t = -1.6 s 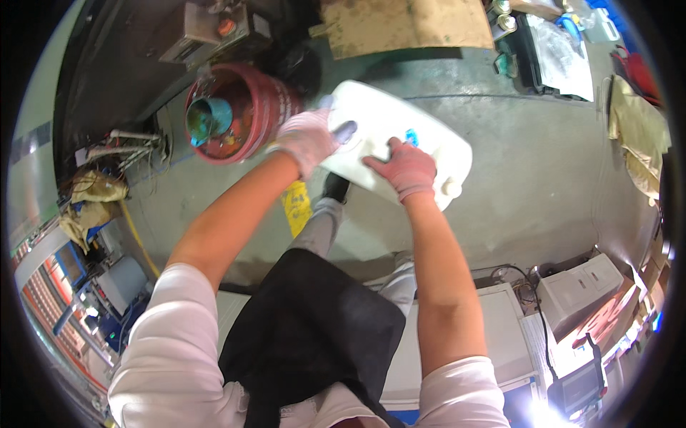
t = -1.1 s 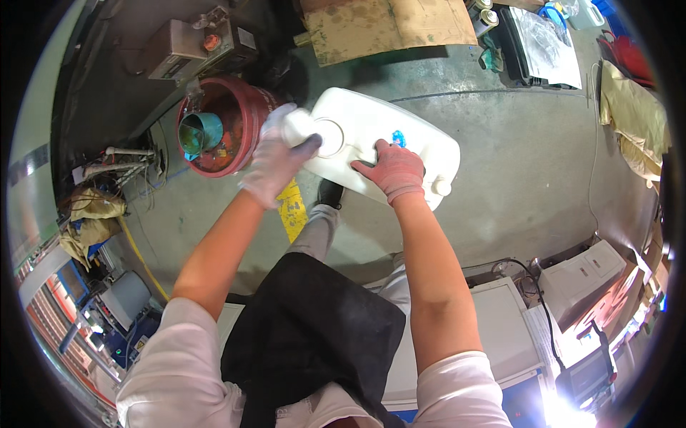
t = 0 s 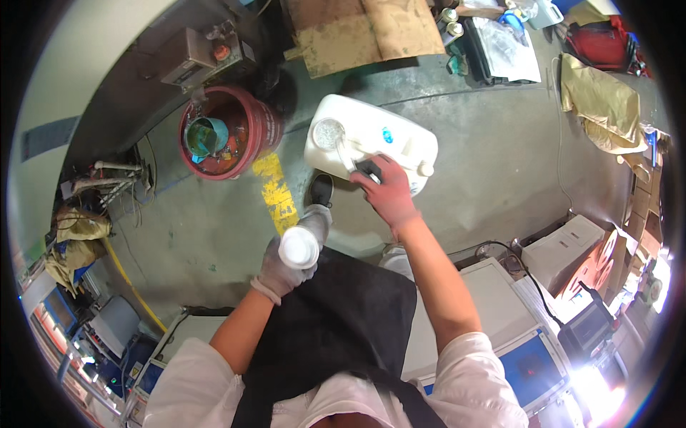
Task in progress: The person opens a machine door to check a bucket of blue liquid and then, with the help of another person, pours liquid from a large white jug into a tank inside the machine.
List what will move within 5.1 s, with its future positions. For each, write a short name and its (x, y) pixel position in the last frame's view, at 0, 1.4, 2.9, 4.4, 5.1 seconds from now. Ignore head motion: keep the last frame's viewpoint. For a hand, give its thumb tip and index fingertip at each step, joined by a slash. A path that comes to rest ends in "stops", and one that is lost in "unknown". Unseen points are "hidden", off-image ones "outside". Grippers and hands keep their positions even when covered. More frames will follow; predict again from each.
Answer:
large white plastic jug: (371, 144) (440, 145) (376, 143) (332, 202) (331, 219)
white jug cap: (299, 248) (563, 177) hidden hidden hidden
left hand: (278, 235)/(309, 234) (482, 178)/(467, 174) (351, 147)/(345, 150) (330, 217)/(315, 223) (325, 226)/(315, 222)
right hand: (355, 182)/(356, 172) (557, 200)/(561, 189) (439, 215)/(449, 195) (312, 231)/(322, 224) (312, 248)/(333, 243)

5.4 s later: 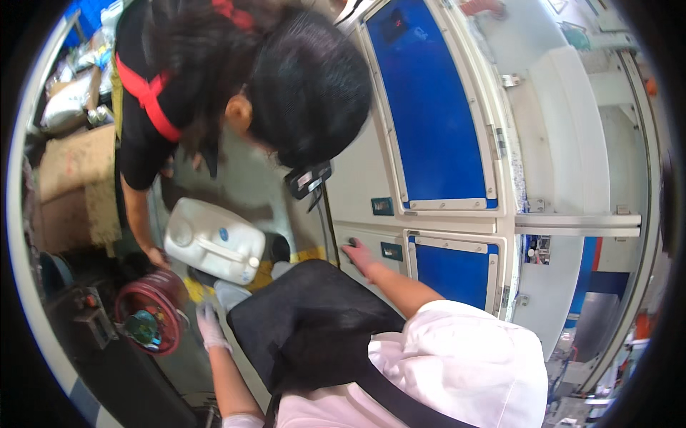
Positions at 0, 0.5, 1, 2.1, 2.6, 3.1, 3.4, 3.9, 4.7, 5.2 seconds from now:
machine door with blue window: (431, 107) (431, 107) (431, 107) (431, 107) (404, 90) (539, 80) (552, 89) (555, 107) (542, 139) (542, 139)
white plastic bucket: hidden hidden hidden hidden hidden hidden hidden (484, 185) (404, 149) (397, 156)
left hand: (207, 306)/(206, 302) (228, 368)/(224, 365) (199, 350)/(201, 347) (194, 363)/(191, 357) (205, 366)/(203, 362) (209, 350)/(204, 343) (196, 341)/(196, 336) (205, 346)/(204, 341) (229, 364)/(226, 369) (231, 362)/(229, 367)
right hand: (340, 247)/(347, 239) (382, 230)/(385, 224) (359, 270)/(365, 257) (412, 202)/(423, 211) (402, 204)/(394, 198) (571, 227)/(562, 193) (594, 201)/(583, 161) (566, 174)/(577, 159) (388, 157)/(405, 150) (388, 167)/(392, 165)

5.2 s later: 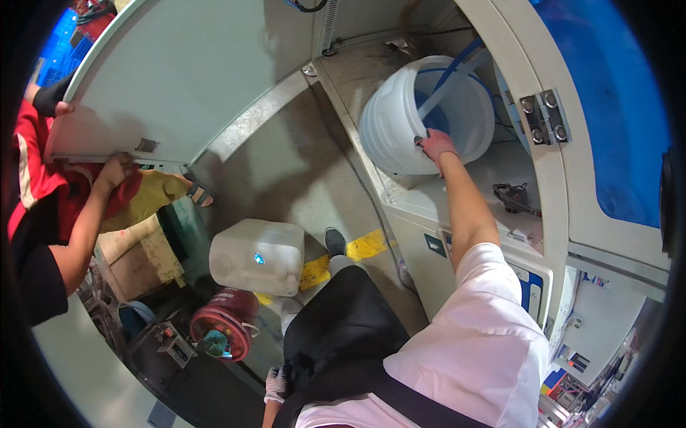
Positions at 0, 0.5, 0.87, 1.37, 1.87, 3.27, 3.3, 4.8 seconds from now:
large white plastic jug: (257, 257) (257, 257) (257, 257) (257, 257) (257, 260) (306, 243) (305, 243) (298, 244)
white plastic bucket: (429, 118) (414, 131) (412, 137) (404, 129) stops
left hand: (284, 367)/(285, 370) (287, 364)/(286, 367) (289, 362)/(289, 361) (282, 363)/(275, 356) (300, 355)/(288, 346) (289, 343)/(281, 332) (289, 344)/(281, 333) (288, 321)/(279, 316)
right hand: (417, 140)/(423, 133) (392, 154)/(402, 149) (393, 160)/(413, 134) (281, 284)/(281, 258) (269, 280)/(276, 273) (301, 265)/(306, 261) (301, 265)/(307, 260) (324, 236)/(327, 247)

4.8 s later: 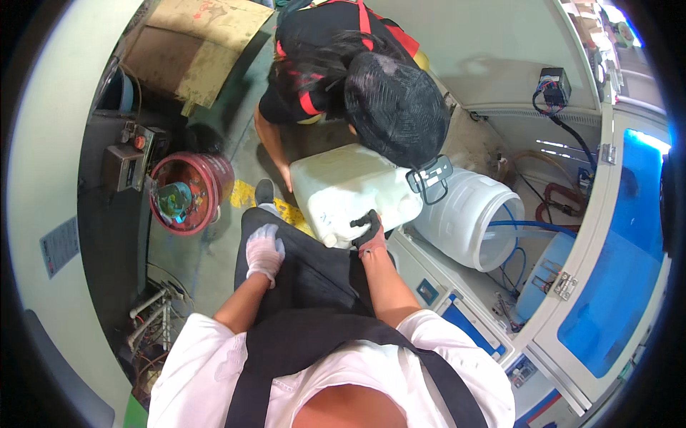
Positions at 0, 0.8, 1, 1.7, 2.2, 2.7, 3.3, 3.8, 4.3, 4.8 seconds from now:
large white plastic jug: (352, 195) (369, 211) (395, 200) (440, 205) (449, 212) (458, 224) (478, 231) (479, 229) (475, 229) (484, 233)
left hand: (279, 240)/(274, 228) (275, 155)/(286, 163) (284, 145)/(296, 152) (316, 125)/(327, 134) (318, 128)/(332, 136) (341, 134)/(350, 142) (380, 144)/(383, 148) (383, 140)/(384, 142) (370, 143)/(376, 145) (404, 153)/(406, 155)
right hand: (372, 210)/(367, 219) (437, 266)/(428, 274) (471, 257)/(465, 268) (491, 252)/(486, 252) (500, 253)/(494, 251) (510, 256)/(502, 248) (516, 269)/(507, 256) (508, 268)/(501, 256) (507, 265)/(499, 254) (506, 263)/(499, 253)

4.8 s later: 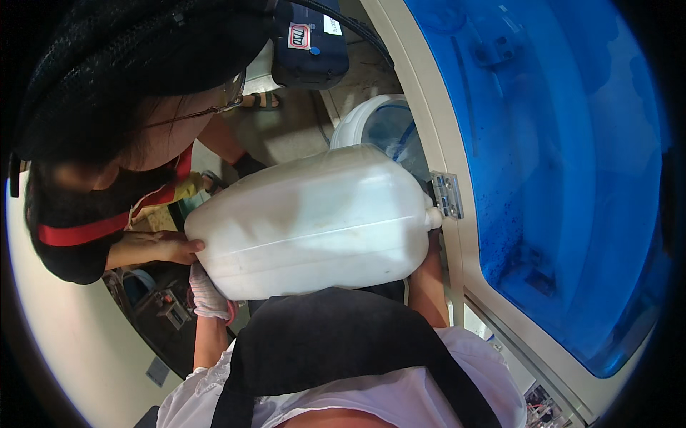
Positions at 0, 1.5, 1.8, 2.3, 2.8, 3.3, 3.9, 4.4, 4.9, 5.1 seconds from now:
large white plastic jug: (311, 225) (311, 222) (312, 221) (312, 226) (310, 224) (307, 223) (292, 223) (286, 237) (272, 302) (297, 294)
left hand: (200, 252)/(213, 240) (197, 244)/(211, 235) (200, 243)/(211, 233) (196, 240)/(211, 228) (196, 238)/(208, 227) (195, 240)/(214, 226) (200, 234)/(215, 223) (218, 215)/(234, 208) (215, 244)/(221, 244) (203, 283)/(201, 283)
right hand: (408, 199)/(399, 191) (409, 194)/(402, 191) (409, 194)/(402, 192) (409, 198)/(403, 197) (407, 202)/(402, 203) (410, 198)/(405, 201) (393, 203)/(385, 205) (364, 237)/(358, 242) (322, 302)/(324, 295) (323, 296)/(323, 295)

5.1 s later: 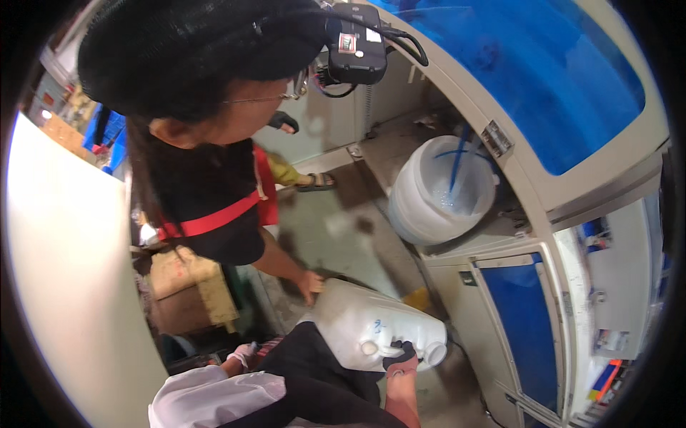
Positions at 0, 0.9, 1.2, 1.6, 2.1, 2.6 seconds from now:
large white plastic jug: (375, 327) (409, 363) (414, 377) (408, 385) stops
left hand: (258, 347)/(255, 350) (237, 331)/(234, 335) (286, 324)/(276, 326) (308, 362)/(307, 351) (276, 367)/(274, 365) (282, 373)/(278, 373)
right hand: (399, 345)/(399, 344) (406, 372)/(404, 375) (421, 384)/(431, 383) (454, 411)/(460, 406) (448, 384)/(453, 378) (472, 367)/(482, 353)

